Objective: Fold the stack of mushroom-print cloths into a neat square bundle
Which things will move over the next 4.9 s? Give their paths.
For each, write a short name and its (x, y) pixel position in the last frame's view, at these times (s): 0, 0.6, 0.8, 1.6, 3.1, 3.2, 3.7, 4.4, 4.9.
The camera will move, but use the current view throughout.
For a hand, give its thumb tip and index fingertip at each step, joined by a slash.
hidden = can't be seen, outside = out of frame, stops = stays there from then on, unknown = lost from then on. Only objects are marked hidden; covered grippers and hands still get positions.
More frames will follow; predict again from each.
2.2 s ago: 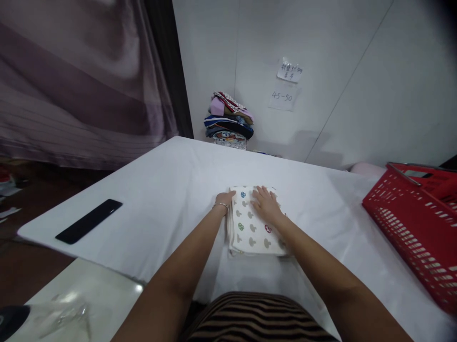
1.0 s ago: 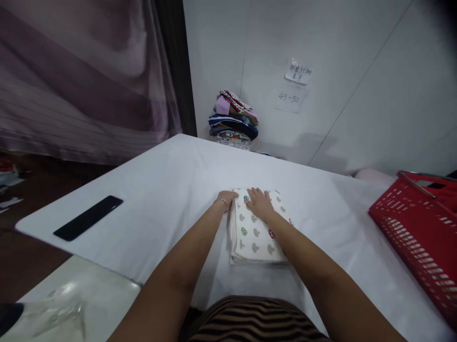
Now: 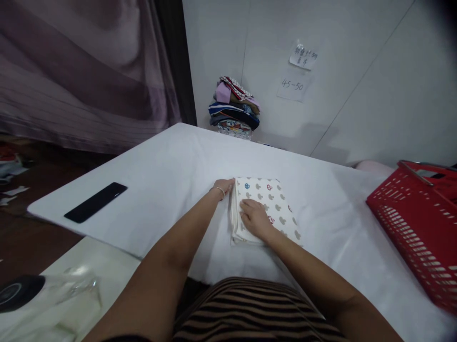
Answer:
left hand: (236, 181)/(229, 187) (233, 209)/(231, 212) (233, 210)/(231, 211) (234, 212)/(231, 212) (234, 219)/(238, 217) (233, 218)/(237, 216) (236, 218)/(235, 216) (236, 222)/(239, 223) (233, 216)/(233, 218)
right hand: (242, 212)/(239, 207) (238, 214)/(241, 217) (235, 213)/(241, 215) (238, 212)/(241, 217) stops

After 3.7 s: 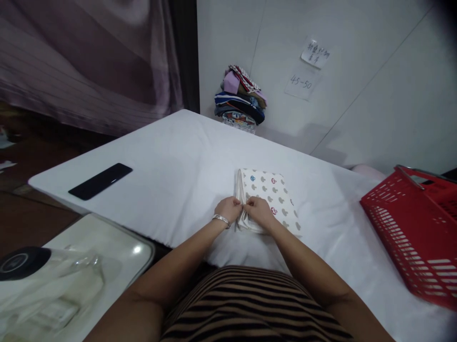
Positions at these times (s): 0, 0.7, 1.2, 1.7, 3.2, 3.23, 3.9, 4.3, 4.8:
left hand: (241, 206)/(240, 205) (241, 210)/(244, 212) (238, 205)/(238, 206) (240, 205)/(237, 205) (237, 204)/(236, 205) (236, 203)/(235, 204) (238, 206)/(236, 209) (240, 206)/(240, 209) (241, 217)/(246, 217)

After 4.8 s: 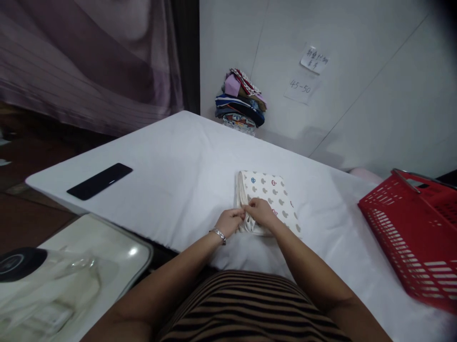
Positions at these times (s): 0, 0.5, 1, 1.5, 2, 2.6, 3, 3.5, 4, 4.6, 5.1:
left hand: (241, 219)/(247, 219) (239, 209)/(237, 210) (238, 209)/(239, 212) (243, 204)/(239, 214) (242, 204)/(238, 211) (252, 199)/(249, 192) (260, 197)/(253, 186) (262, 222)/(257, 203) (262, 223)/(257, 205) (261, 225)/(257, 207) (254, 222)/(252, 209)
right hand: (245, 207)/(248, 211) (245, 207)/(249, 210) (243, 209)/(246, 210) (241, 217)/(242, 214) (239, 236)/(239, 219) (254, 211)/(255, 197) (258, 208)/(256, 199) (243, 176)/(240, 170) (239, 177)/(240, 173) stops

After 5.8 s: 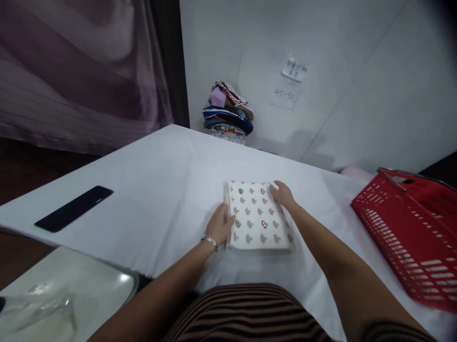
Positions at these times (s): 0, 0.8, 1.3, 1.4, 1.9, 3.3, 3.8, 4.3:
stack of white mushroom-print cloths: (256, 214) (271, 203) (276, 201) stops
left hand: (233, 218)/(230, 208) (266, 228)/(256, 215) (247, 192)/(242, 189) (247, 192)/(242, 191) (244, 193)/(240, 190) (262, 210)/(262, 213) (262, 209)/(259, 211) (260, 211)/(258, 212)
right hand: (269, 188)/(271, 183) (285, 183)/(286, 177) (304, 226)/(303, 234) (301, 230)/(302, 239) (292, 231)/(294, 240) (279, 226)/(278, 227) stops

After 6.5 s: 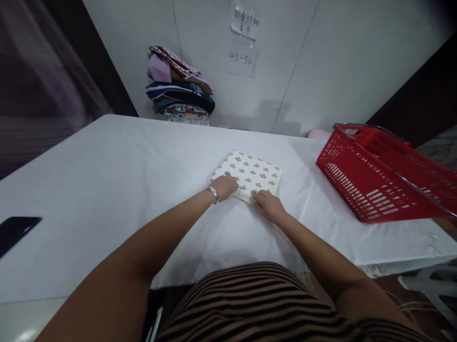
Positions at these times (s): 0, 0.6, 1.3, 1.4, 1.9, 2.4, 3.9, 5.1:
stack of white mushroom-print cloths: (248, 176) (248, 176) (248, 178) (248, 183) stops
left hand: (236, 189)/(234, 191) (230, 192)/(232, 191) (224, 194)/(228, 194) (230, 204)/(235, 202) (229, 214)/(235, 210) (233, 213)/(235, 208) (257, 221)/(261, 201) (215, 172)/(216, 164)
right hand: (256, 203)/(253, 199) (257, 207)/(252, 199) (268, 206)/(260, 198) (275, 206)/(266, 199) (280, 212)/(272, 201) (280, 211)/(272, 201) (257, 178)/(261, 168) (235, 200)/(232, 184)

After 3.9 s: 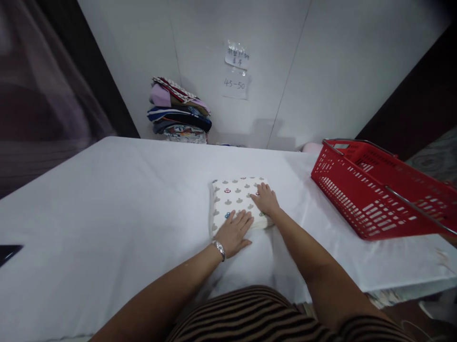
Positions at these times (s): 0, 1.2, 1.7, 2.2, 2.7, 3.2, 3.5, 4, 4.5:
left hand: (252, 243)/(255, 220) (210, 191)/(211, 183) (214, 186)/(219, 181) (210, 186)/(216, 180) (207, 185)/(212, 178) unknown
right hand: (251, 195)/(256, 185) (229, 220)/(227, 203) (229, 222)/(226, 204) unknown

